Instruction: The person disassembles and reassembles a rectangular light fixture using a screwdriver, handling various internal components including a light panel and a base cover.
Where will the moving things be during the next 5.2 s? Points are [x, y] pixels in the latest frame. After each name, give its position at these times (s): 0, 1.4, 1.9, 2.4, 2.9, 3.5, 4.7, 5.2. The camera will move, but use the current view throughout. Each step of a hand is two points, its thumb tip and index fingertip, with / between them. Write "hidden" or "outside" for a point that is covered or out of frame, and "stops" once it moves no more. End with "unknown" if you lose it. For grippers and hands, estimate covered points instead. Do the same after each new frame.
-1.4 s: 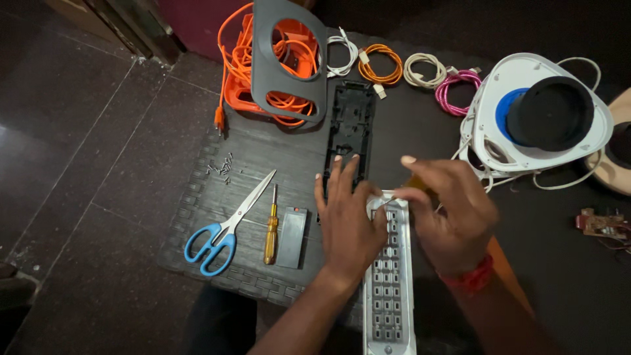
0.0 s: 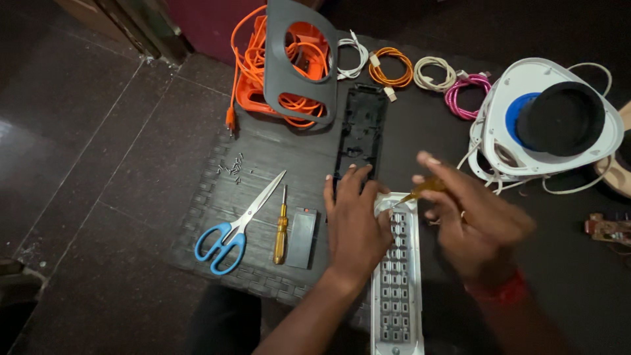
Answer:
yellow-handled screwdriver: [424, 188] [417, 192] [417, 193] [418, 190] [425, 190] [423, 192] [487, 198] [431, 237]
white rectangular LED light panel: [396, 276] [398, 275] [398, 275] [397, 275] [399, 276] [400, 275] [392, 275] [390, 262]
left hand: [385, 214]/[383, 192] [388, 212]/[387, 197] [388, 212]/[387, 196] [387, 215]/[386, 197] [389, 213]/[387, 197] [389, 213]/[387, 195] [390, 210]/[390, 194] [376, 204]/[381, 192]
right hand: [428, 184]/[434, 163] [425, 188]/[425, 176] [423, 192]/[424, 175] [420, 191]/[419, 169] [423, 189]/[434, 174] [415, 197]/[426, 181] [495, 179]/[490, 172] [413, 255]/[423, 245]

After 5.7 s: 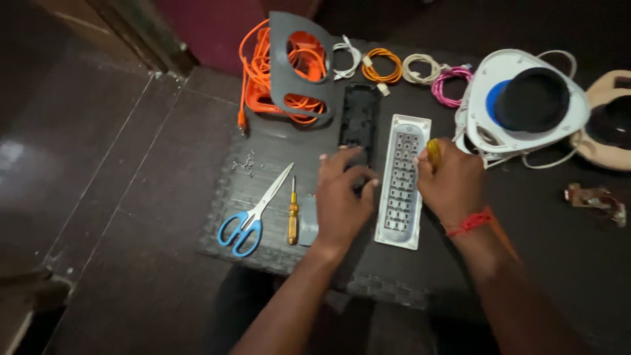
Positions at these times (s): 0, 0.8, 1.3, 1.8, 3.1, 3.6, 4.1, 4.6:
yellow-handled screwdriver: [434, 154] [345, 170] [180, 171] [210, 168] [212, 163] [194, 170] [190, 174] [209, 169]
white rectangular LED light panel: [403, 181] [422, 184] stops
left hand: [373, 183]/[372, 174] [331, 190]/[335, 163] [205, 176]/[213, 169] [227, 179]/[233, 173] [228, 177]/[236, 166] [217, 182]/[221, 168] [215, 170]/[222, 166] [239, 170]/[238, 166]
right hand: [417, 157]/[424, 155] [353, 139]/[333, 147] [266, 182]/[250, 168] [247, 166]/[240, 158] [244, 183]/[246, 175] [242, 178]/[243, 174] [300, 179]/[301, 179] [276, 183]/[278, 179]

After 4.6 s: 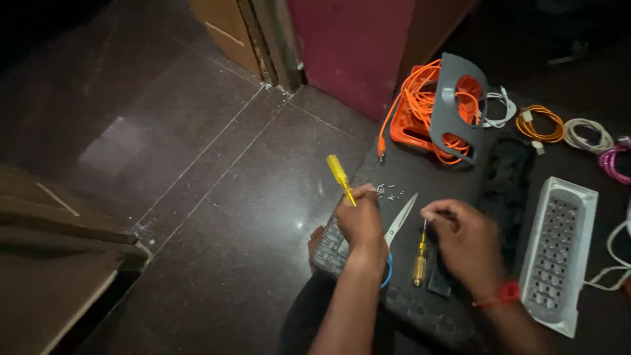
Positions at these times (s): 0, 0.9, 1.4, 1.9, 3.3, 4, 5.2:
yellow-handled screwdriver: [342, 180] [339, 181] [340, 180] [408, 181] [548, 264] [550, 262] [548, 258]
white rectangular LED light panel: [559, 254] [559, 254] [559, 254] [559, 254] [534, 244] [537, 242] [537, 239]
small metal screw: hidden hidden [390, 199] [427, 198] [544, 302] [542, 293] [552, 292]
left hand: [374, 189]/[371, 184] [363, 194]/[367, 189] [364, 194]/[367, 189] [428, 195]/[427, 211] [536, 291]/[522, 267] [536, 285]/[526, 267] [539, 282]/[526, 264]
right hand: [428, 214]/[428, 210] [396, 198]/[393, 192] [396, 200]/[397, 196] [435, 199]/[432, 191] [552, 313]/[553, 304] [554, 298]/[549, 294] [565, 295]/[559, 291]

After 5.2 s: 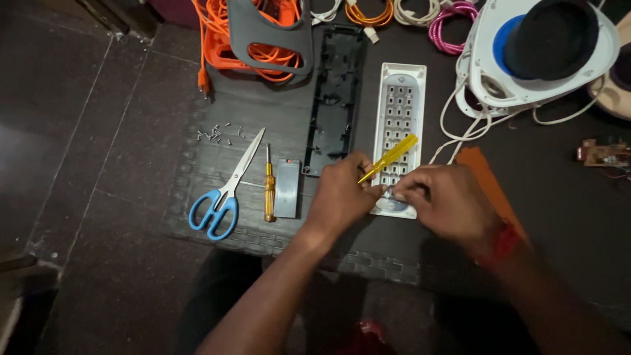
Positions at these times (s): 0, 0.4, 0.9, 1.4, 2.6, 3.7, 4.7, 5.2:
yellow-handled screwdriver: [386, 160] [387, 159] [385, 160] [385, 160] [384, 159] [452, 159] [402, 193] [416, 176]
left hand: [381, 187]/[368, 171] [379, 188]/[369, 173] [379, 190]/[369, 176] [379, 189]/[367, 174] [377, 188]/[367, 175] [386, 219]/[379, 203] [387, 215]/[383, 201] [377, 210]/[381, 200]
right hand: [400, 193]/[397, 190] [393, 203]/[393, 196] [391, 206]/[391, 200] [389, 208]/[387, 199] [396, 200]/[388, 195] [426, 172]/[421, 164] [395, 203]/[404, 210] [399, 183]/[404, 186]

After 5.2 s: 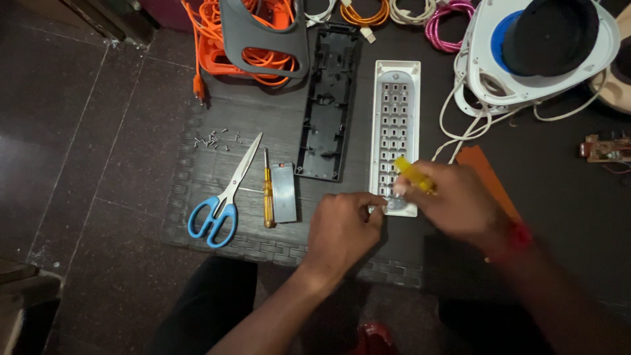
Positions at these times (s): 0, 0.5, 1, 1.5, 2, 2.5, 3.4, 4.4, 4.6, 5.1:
yellow-handled screwdriver: [416, 177] [418, 182] [402, 199] [401, 192] [396, 193] [398, 192] [433, 173] [430, 175] [417, 186] [404, 193]
left hand: [378, 212]/[382, 202] [382, 204]/[380, 201] [374, 198]/[364, 186] [373, 201]/[372, 190] [373, 201]/[360, 192] [378, 204]/[365, 191] [396, 198]/[394, 197] [393, 196]/[393, 198] [379, 193]/[374, 201] [380, 201]/[369, 208]
right hand: [399, 185]/[404, 188] [398, 187]/[400, 185] [402, 207]/[394, 199] [400, 203]/[398, 196] [391, 202]/[396, 199] [391, 203]/[391, 192] [407, 187]/[399, 190] [403, 190]/[402, 191] [398, 198]/[402, 195] [405, 199]/[402, 193]

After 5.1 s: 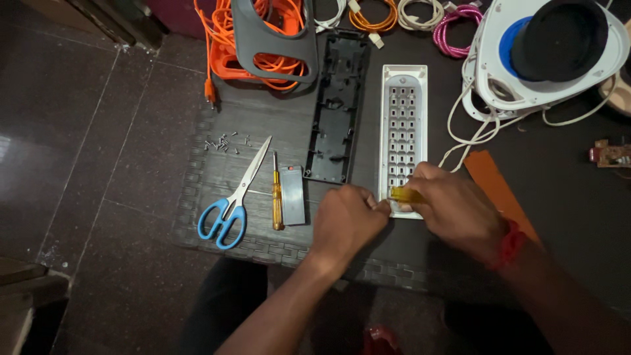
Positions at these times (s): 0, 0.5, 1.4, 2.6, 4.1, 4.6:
yellow-handled screwdriver: [408, 195] [406, 193] [415, 188] [451, 175] [428, 186] [417, 199]
right hand: [410, 201]/[406, 196] [407, 203]/[406, 196] [398, 198]/[406, 201] [451, 173]/[445, 158] [425, 188]/[420, 165] [421, 202]/[408, 184]

